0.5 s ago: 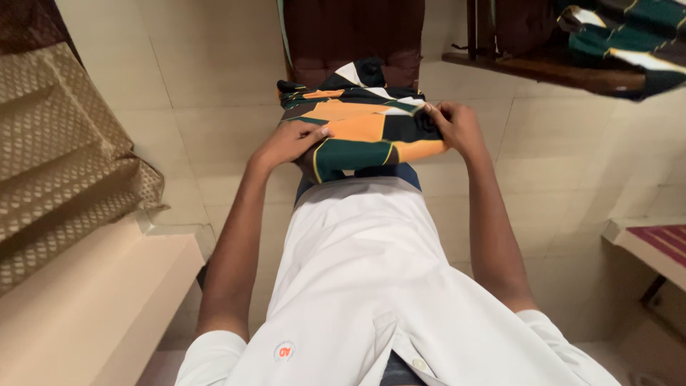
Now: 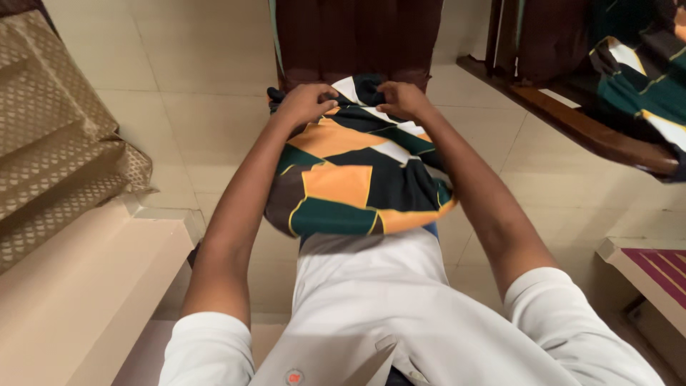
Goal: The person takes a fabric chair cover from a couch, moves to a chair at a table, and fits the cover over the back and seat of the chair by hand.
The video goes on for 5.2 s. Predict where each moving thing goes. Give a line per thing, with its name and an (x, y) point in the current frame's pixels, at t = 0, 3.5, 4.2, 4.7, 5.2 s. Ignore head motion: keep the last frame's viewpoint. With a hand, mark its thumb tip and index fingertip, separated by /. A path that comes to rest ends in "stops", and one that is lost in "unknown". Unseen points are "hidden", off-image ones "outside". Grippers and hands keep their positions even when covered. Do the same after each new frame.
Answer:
green, orange and black patterned chair cover: (359, 161) hidden hidden (354, 147) (360, 169)

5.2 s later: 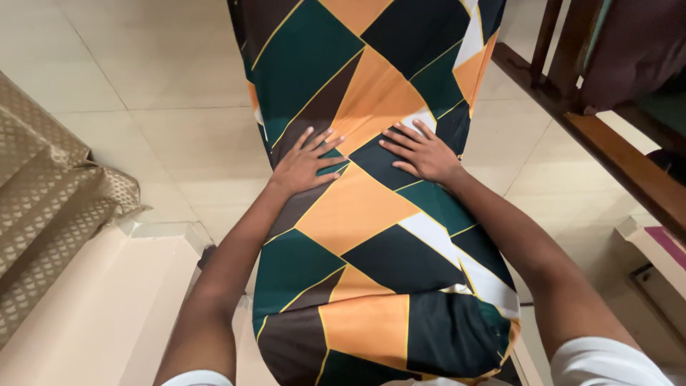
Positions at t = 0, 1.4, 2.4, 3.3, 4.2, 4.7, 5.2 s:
green, orange and black patterned chair cover: (370, 182) (410, 196) (424, 196) (436, 243) (423, 223) (417, 210) (425, 216)
left hand: (337, 179)/(343, 160) (425, 325)/(422, 297) (344, 272)/(340, 269) (382, 288)/(371, 285) (358, 290)/(356, 283) (314, 240)/(309, 240) (297, 257)/(287, 256)
right hand: (392, 165)/(381, 139) (479, 233)/(477, 232) (532, 224)/(497, 224) (544, 227)/(541, 230) (547, 206)/(553, 203) (533, 227)/(548, 234) (505, 222)/(513, 220)

